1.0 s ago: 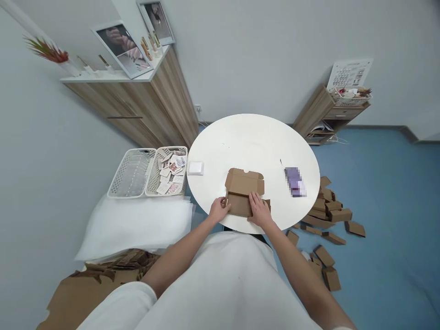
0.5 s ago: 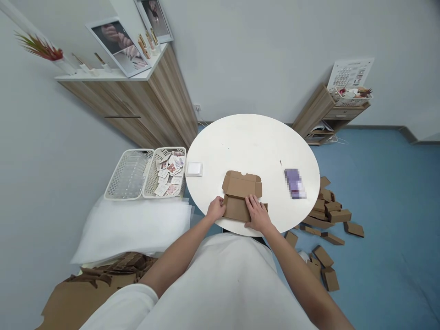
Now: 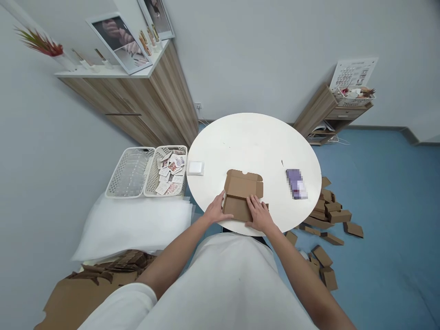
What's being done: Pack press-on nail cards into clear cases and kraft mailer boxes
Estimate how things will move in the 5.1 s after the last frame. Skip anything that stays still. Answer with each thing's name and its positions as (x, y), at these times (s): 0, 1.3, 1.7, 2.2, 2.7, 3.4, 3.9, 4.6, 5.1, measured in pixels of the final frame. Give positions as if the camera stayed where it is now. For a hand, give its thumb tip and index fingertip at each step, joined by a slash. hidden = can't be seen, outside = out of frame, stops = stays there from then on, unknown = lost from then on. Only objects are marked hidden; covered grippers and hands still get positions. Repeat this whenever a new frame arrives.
kraft cardboard mailer box: (243, 195) (244, 196) (247, 199) (250, 195) (255, 183) (257, 180) (261, 179) stops
white foam-wrapped nail case: (196, 168) (196, 168) (196, 168) (196, 168) (196, 168) (196, 168) (196, 168) (196, 168) (207, 175)
left hand: (232, 216)/(225, 192) (237, 224)/(232, 197) (240, 226)/(234, 199) (243, 218)/(230, 198) (248, 205)/(243, 195) (251, 206)/(242, 193) (237, 206)/(230, 194) (199, 175)/(189, 173) (203, 180)/(202, 181)
right hand: (247, 224)/(247, 198) (258, 212)/(259, 212) (262, 216)/(262, 215) (266, 212)/(267, 207) (275, 203)/(272, 198) (277, 204)/(276, 196) (268, 203)/(273, 191) (206, 168)/(209, 168) (213, 178)/(215, 177)

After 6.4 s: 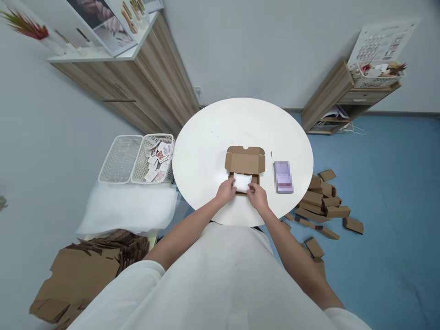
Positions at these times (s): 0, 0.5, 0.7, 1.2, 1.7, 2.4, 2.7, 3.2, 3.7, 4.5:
kraft cardboard mailer box: (245, 169) (245, 169) (245, 169) (246, 170) (243, 185) (242, 195) stops
left hand: (235, 188)/(237, 182) (235, 193)/(238, 190) (238, 187)/(239, 183) (221, 157)/(231, 162) (214, 173)/(228, 174) (231, 196)/(230, 191) (231, 202)/(228, 192) (226, 213)/(227, 193) (228, 190)/(229, 186) (229, 192)/(229, 186)
right hand: (249, 191)/(247, 186) (247, 194)/(246, 189) (248, 191)/(247, 184) (270, 162)/(258, 166) (272, 177)/(258, 176) (257, 199)/(255, 193) (255, 202)/(254, 195) (252, 217)/(256, 197) (258, 191)/(255, 188) (259, 189)/(256, 188)

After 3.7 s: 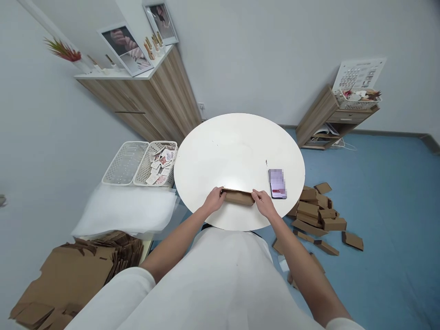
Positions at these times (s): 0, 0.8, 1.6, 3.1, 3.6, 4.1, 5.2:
kraft cardboard mailer box: (239, 197) (239, 197) (238, 196) (239, 202) (240, 200) (239, 198) (208, 188)
left hand: (225, 192)/(226, 189) (226, 193)/(227, 189) (223, 194)/(224, 189) (231, 207)/(224, 199) (227, 199)/(223, 195) (225, 194)/(227, 194) (195, 194)/(195, 186)
right hand: (253, 193)/(251, 191) (254, 191)/(251, 191) (254, 198)/(253, 193) (252, 208)/(254, 201) (254, 204)/(256, 197) (250, 201)/(252, 194) (215, 194)/(223, 189)

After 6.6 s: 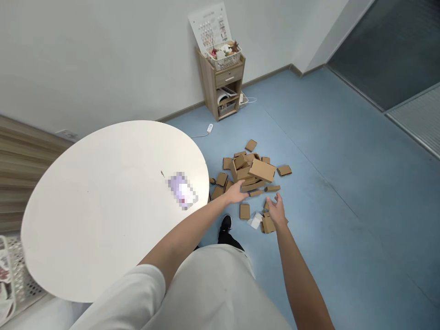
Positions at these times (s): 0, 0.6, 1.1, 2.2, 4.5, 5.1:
left hand: (250, 195)/(246, 181) (143, 263)/(148, 247) outside/(73, 317) outside outside outside
right hand: (268, 197)/(277, 192) (190, 229)/(203, 208) (72, 316)/(86, 291) outside outside outside

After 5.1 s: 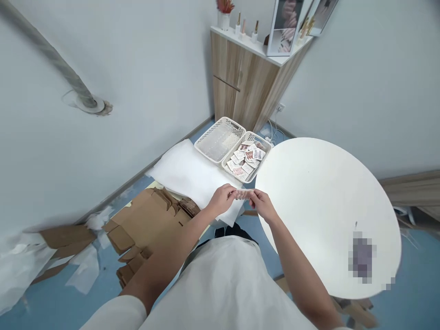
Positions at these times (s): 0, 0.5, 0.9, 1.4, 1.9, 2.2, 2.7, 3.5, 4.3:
pink press-on nail card: (243, 193) (262, 224) (292, 243) (325, 252) (339, 261) (343, 258) (335, 253) (289, 210) (266, 193)
left hand: (237, 192)/(239, 194) (259, 215)/(254, 221) (297, 235)/(291, 238) (322, 248)/(318, 242) (336, 256)/(330, 251) (340, 256)/(333, 253) (330, 251)/(324, 239) (280, 215)/(283, 201) (259, 197)/(262, 189)
right hand: (250, 191)/(246, 195) (278, 227)/(270, 222) (310, 254)/(303, 240) (342, 262)/(335, 255) (354, 262)/(345, 253) (354, 272)/(350, 252) (343, 268)/(339, 248) (292, 222)/(295, 206) (268, 202)/(272, 191)

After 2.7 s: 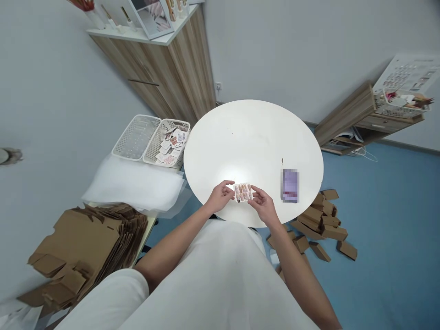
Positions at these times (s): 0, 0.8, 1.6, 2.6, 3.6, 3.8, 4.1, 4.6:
pink press-on nail card: (243, 192) (207, 175) (198, 169) (196, 162) stops
left hand: (235, 193)/(235, 185) (200, 182)/(203, 169) (192, 175)/(195, 167) (191, 176)/(195, 167) (192, 177)/(194, 165) (191, 181)/(192, 170) (187, 195)/(187, 184) (169, 212)/(169, 200)
right hand: (249, 201)/(250, 187) (212, 184)/(215, 169) (202, 176)/(204, 165) (194, 176)/(198, 170) (196, 178)/(199, 169) (198, 184)/(200, 176) (198, 195)/(197, 186) (195, 204)/(191, 198)

